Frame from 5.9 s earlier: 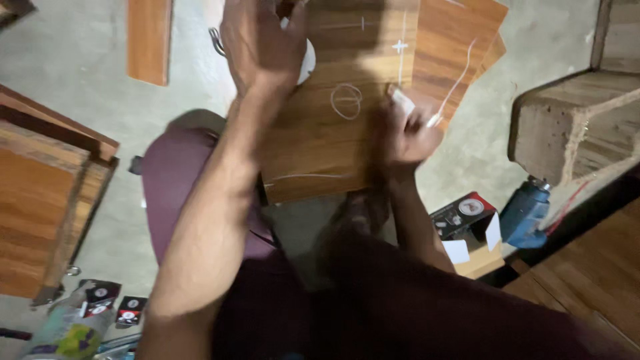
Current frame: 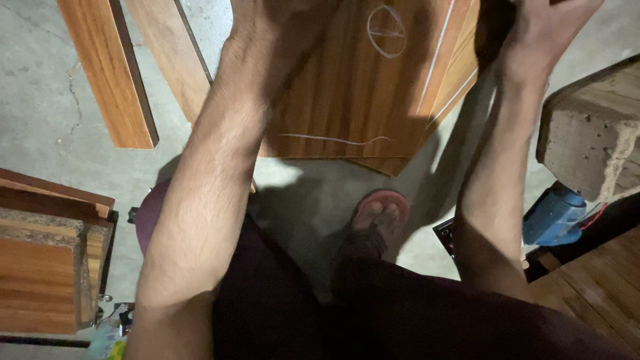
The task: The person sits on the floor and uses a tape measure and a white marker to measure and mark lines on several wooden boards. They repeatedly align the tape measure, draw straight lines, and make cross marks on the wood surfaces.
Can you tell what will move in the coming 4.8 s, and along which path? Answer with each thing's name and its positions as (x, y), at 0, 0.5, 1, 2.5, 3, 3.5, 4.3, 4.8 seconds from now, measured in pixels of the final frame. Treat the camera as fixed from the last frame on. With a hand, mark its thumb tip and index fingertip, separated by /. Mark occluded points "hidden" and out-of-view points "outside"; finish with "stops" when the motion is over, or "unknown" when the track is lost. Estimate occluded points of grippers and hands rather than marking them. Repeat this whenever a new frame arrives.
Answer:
white and blue tape measure: hidden hidden hidden (186, 210) (97, 188) (28, 97) outside outside
white marking pencil: hidden (506, 52) (532, 79) hidden (103, 45) (146, 166) (81, 135) (123, 114)
reddish marked wooden board: (355, 70) (355, 70) (355, 70) (285, 68) outside outside outside outside
narrow orange wooden strip: (108, 70) (108, 70) (108, 70) (108, 70) (108, 70) (108, 70) (3, 28) (147, 83)
narrow pale wooden strip: (170, 55) (170, 55) (170, 55) (170, 55) (170, 55) (170, 55) (107, 92) (207, 205)

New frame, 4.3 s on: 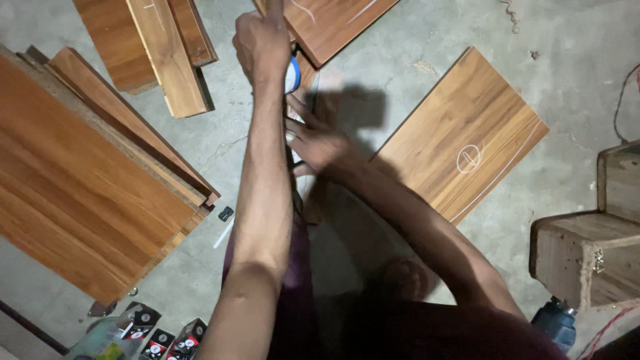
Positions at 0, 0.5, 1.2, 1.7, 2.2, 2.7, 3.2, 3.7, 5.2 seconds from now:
white and blue tape measure: (290, 75) (274, 75) (309, 101) (336, 120) (327, 168) (319, 211) hidden hidden (373, 267)
white marking pencil: (292, 130) (319, 128) (333, 131) (441, 159) (429, 182) (465, 254) (458, 288) (483, 326) (395, 282)
reddish marked wooden board: (335, 18) (308, 31) (327, 9) (305, 55) (305, 55) (305, 55) (305, 55) hidden hidden
light golden marked wooden board: (462, 142) (462, 142) (462, 142) (454, 155) (430, 142) (410, 182) (401, 193) (429, 207) (429, 207)
narrow orange wooden strip: (305, 85) (349, 115) (375, 113) (272, 235) stops
narrow pale wooden strip: (326, 115) (342, 174) (340, 202) (306, 227) stops
left hand: outside/(272, 33) (249, 4)/(241, 25) (324, 45)/(292, 11) (365, 65)/(351, 60) (346, 160)/(339, 153) (365, 195)/(347, 188) (384, 227)/(368, 221) (477, 280)/(484, 261) (217, 285)/(217, 272)
right hand: (293, 172)/(284, 124) (299, 181)/(312, 120) (309, 180)/(325, 118) (381, 167)/(438, 153) (392, 212)/(418, 180) (451, 280)/(456, 253) (434, 297)/(446, 284) (480, 328)/(490, 318) (396, 290)/(398, 279)

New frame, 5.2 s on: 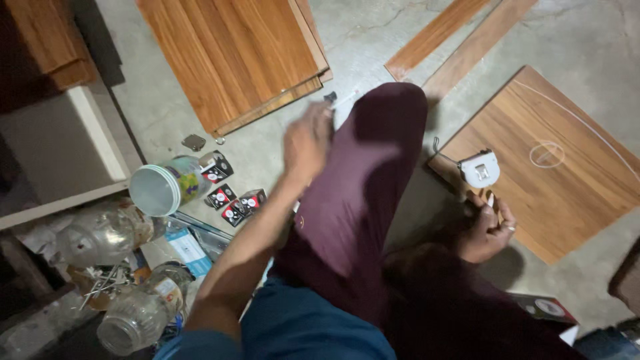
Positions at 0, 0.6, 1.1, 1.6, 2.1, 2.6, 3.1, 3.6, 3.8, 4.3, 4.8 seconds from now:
white and blue tape measure: (480, 170) (480, 170) (480, 170) (480, 170) (480, 170) (480, 170) (480, 170) (480, 170) (480, 170) (480, 170) (492, 191)
white marking pencil: (491, 202) (489, 222) (493, 216) (487, 215) (469, 239) (473, 241) (470, 240) (463, 245) (461, 230) (458, 221) (510, 252)
small black pencil sharpener: (330, 98) (331, 93) (372, 97) (470, 201) (456, 227) (460, 229) (469, 231) (419, 198) (306, 111) (321, 133) hidden
left hand: (331, 115)/(333, 106) (331, 97)/(329, 88) (360, 112)/(368, 99) (458, 197)/(467, 189) (450, 233)/(456, 224) (451, 235)/(460, 225) (458, 236)/(474, 224) (411, 196)/(419, 182) (308, 123)/(301, 114) (398, 124)/(395, 113) (492, 203)/(507, 165)
right hand: (490, 209)/(495, 201) (484, 224)/(492, 223) (490, 219)/(499, 217) (485, 219)/(500, 217) (463, 236)/(474, 240) (472, 240)/(482, 240) (481, 237)/(464, 249) (480, 242)/(459, 264) (473, 236)/(456, 241) (456, 223)/(462, 219) (498, 240)/(512, 228)

